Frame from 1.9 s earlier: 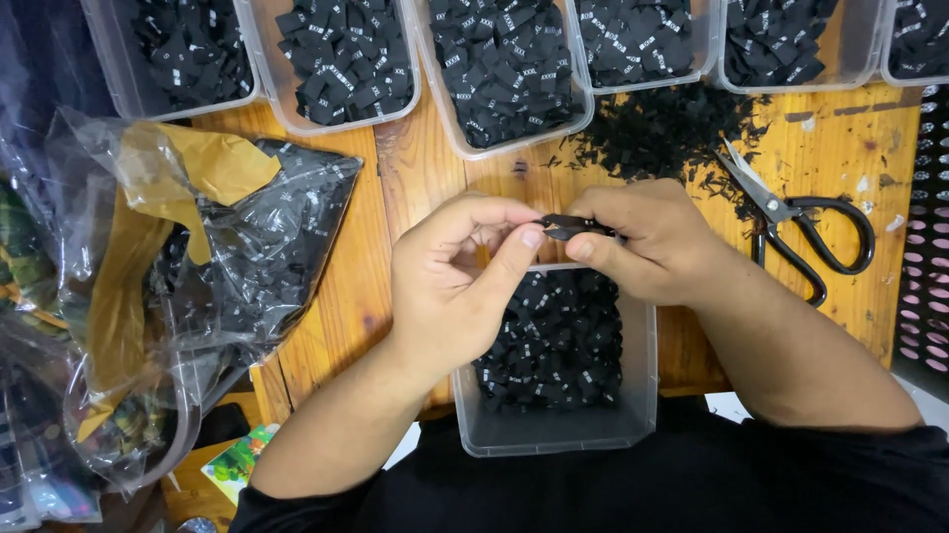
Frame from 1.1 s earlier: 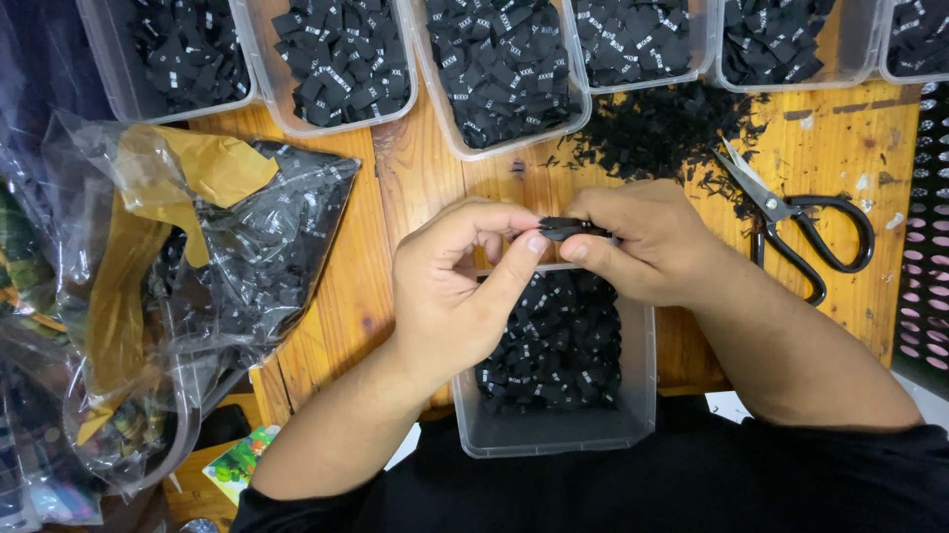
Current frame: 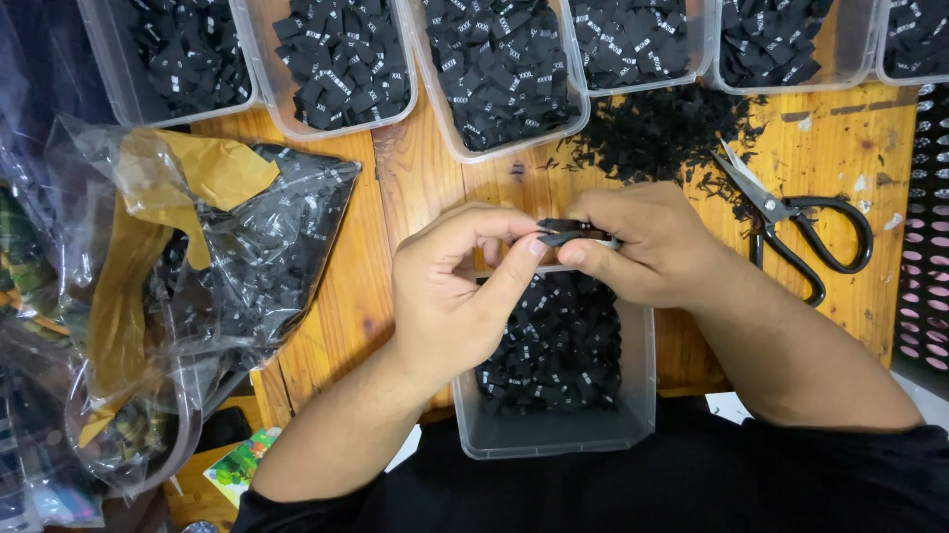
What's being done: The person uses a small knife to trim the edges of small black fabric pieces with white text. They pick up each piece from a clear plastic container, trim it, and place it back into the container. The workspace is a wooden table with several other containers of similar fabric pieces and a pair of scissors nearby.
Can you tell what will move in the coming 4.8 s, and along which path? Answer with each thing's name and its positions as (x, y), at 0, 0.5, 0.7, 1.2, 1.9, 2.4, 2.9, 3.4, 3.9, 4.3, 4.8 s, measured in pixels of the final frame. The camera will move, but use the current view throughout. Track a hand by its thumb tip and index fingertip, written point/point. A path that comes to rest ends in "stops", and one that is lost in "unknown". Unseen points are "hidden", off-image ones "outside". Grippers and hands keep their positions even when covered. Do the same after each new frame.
small thread snips: (577, 231) (577, 233) (577, 233) (595, 215) (637, 176) (719, 58) (683, 126) (634, 195) (644, 192) (652, 208) (652, 190)
square clear plastic container of labels: (553, 360) (553, 360) (553, 360) (553, 360) (553, 360) (553, 360) (553, 360) (553, 360) (537, 345) (536, 344) (551, 373)
black fabric label: (541, 232) (542, 233) (541, 233) (542, 228) (568, 213) (693, 31) hidden hidden hidden hidden hidden
left hand: (537, 241)/(538, 231) (539, 241)/(539, 231) (538, 241)/(536, 233) (540, 236)/(544, 225) (524, 239)/(535, 185) (528, 239)/(552, 223) (527, 277)/(551, 281) (542, 323)/(556, 307) (505, 313)/(524, 289) (531, 305)/(539, 313) (581, 324)/(580, 330)
right hand: (567, 251)/(569, 247) (564, 249)/(572, 251) (566, 251)/(570, 251) (579, 229)/(577, 233) (584, 187)/(584, 200) (694, 52)/(688, 33) (659, 122)/(655, 105) (619, 206)/(634, 166) (631, 207)/(643, 158) (628, 218)/(643, 170) (624, 198)/(636, 164)

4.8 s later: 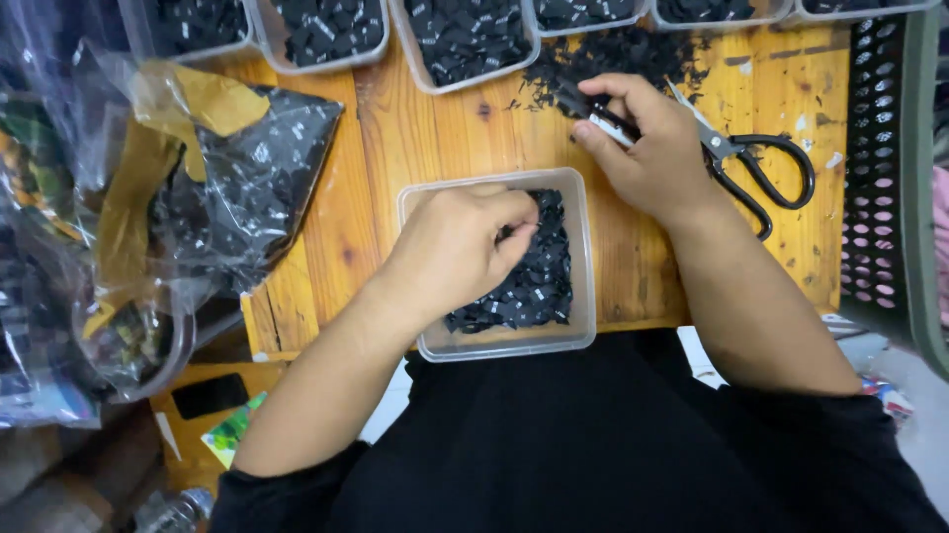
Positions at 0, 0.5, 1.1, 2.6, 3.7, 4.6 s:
small thread snips: (601, 117) (625, 130) (568, 125) (602, 82) (580, 105) (569, 108)
black fabric label: hidden (532, 178) (518, 156) hidden hidden hidden
left hand: (527, 225)/(527, 230) (517, 187)/(519, 200) (508, 167)/(514, 170) (237, 56)/(238, 54) (469, 225)/(478, 232) (475, 220)/(479, 230)
right hand: (577, 126)/(585, 92) (593, 139)/(581, 123) (525, 141)/(524, 137) (566, 82)/(563, 67) (543, 105)/(543, 88) (537, 115)/(533, 94)

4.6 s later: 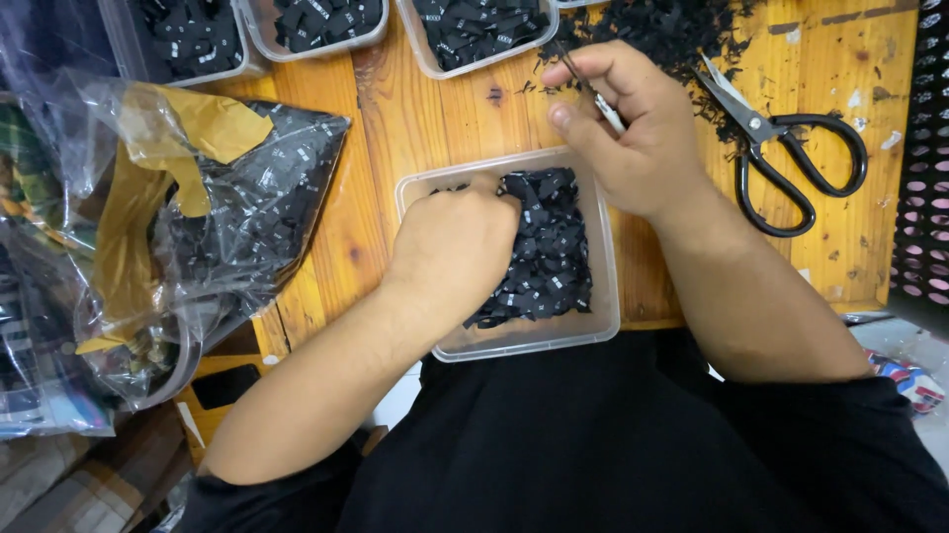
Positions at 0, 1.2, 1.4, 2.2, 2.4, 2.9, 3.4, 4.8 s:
small thread snips: (595, 95) (584, 96) (584, 96) (576, 101) (576, 103) (574, 106) (573, 109) (626, 80)
black fabric label: hidden (515, 181) (499, 158) hidden hidden hidden hidden hidden
black fabric label: hidden hidden hidden hidden hidden hidden (543, 221) (267, 60)
left hand: (489, 218)/(494, 228) (515, 192)/(515, 170) (498, 168)/(500, 148) (495, 204)/(508, 207) (517, 224)/(510, 224) (519, 224)/(514, 230) (536, 228)/(543, 231) (232, 58)/(235, 43)
right hand: (557, 104)/(553, 80) (549, 110)/(543, 99) (551, 115)/(541, 92) (546, 120)/(539, 102) (544, 124)/(539, 106) (542, 131)/(537, 105) (543, 131)/(535, 105) (582, 94)/(572, 76)

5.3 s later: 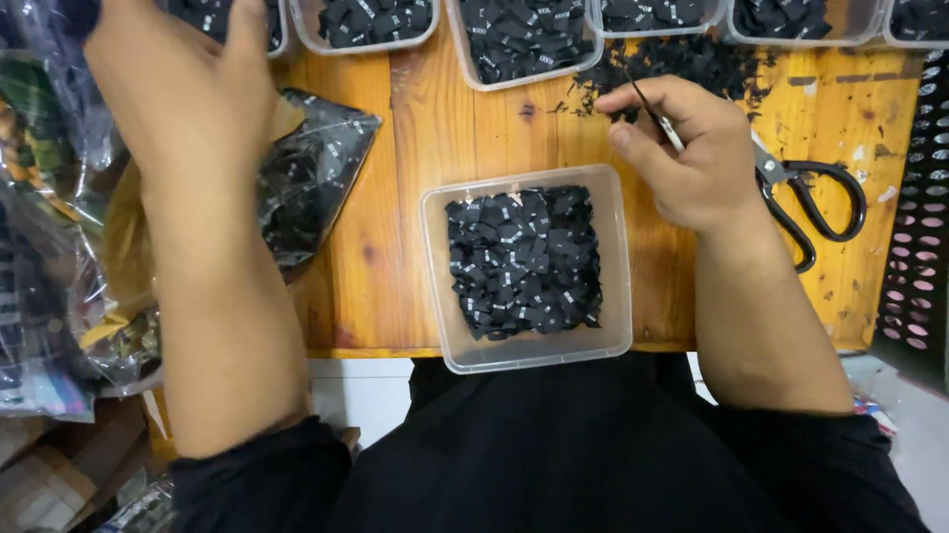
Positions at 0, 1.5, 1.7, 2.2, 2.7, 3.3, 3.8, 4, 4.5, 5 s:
small thread snips: (658, 117) (646, 115) (644, 119) (644, 131) (645, 131) (645, 132) (642, 133) (638, 132) stops
left hand: outside outside/(295, 39) (347, 4)/(337, 21) (485, 247)/(490, 259) (481, 244)/(491, 250) (522, 264)/(513, 268) (527, 255)/(510, 262) (531, 246)/(525, 255) (219, 6)/(220, 24) (502, 212)/(500, 218)
right hand: (615, 124)/(605, 105) (608, 129)/(600, 109) (603, 130)/(597, 110) (600, 139)/(593, 122) (602, 140)/(595, 119) (600, 139)/(596, 118) (599, 140)/(593, 117) stops

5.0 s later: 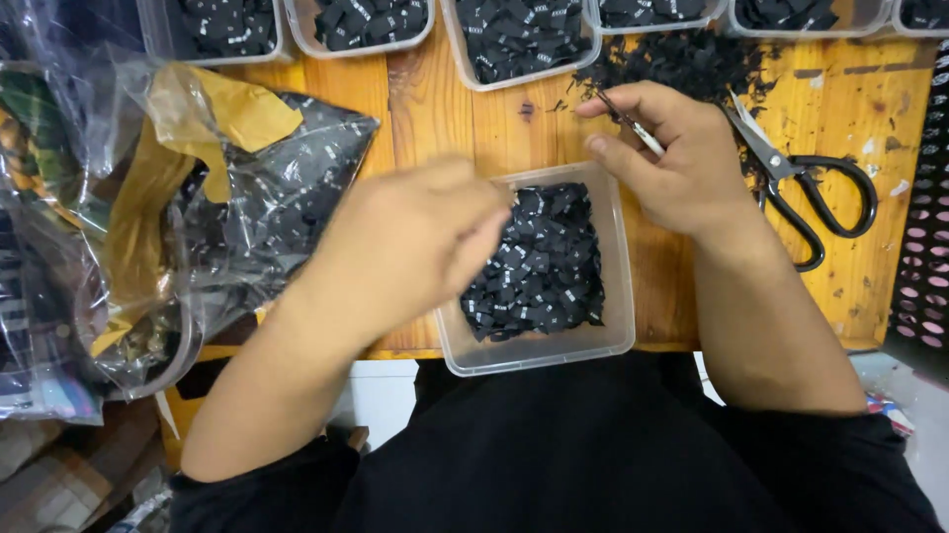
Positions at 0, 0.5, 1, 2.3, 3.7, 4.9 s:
small thread snips: (633, 124) (637, 127) (638, 126) (643, 173) (837, 45) (807, 60)
left hand: (498, 211)/(496, 217) (485, 273)/(497, 281) (492, 268)/(501, 274) (555, 210)/(558, 206) (520, 252)/(536, 241) (564, 260)/(560, 250)
right hand: (592, 136)/(586, 111) (590, 139)/(587, 115) (594, 136)/(588, 117) (589, 206)/(573, 178) outside (755, 4)/(779, 98)

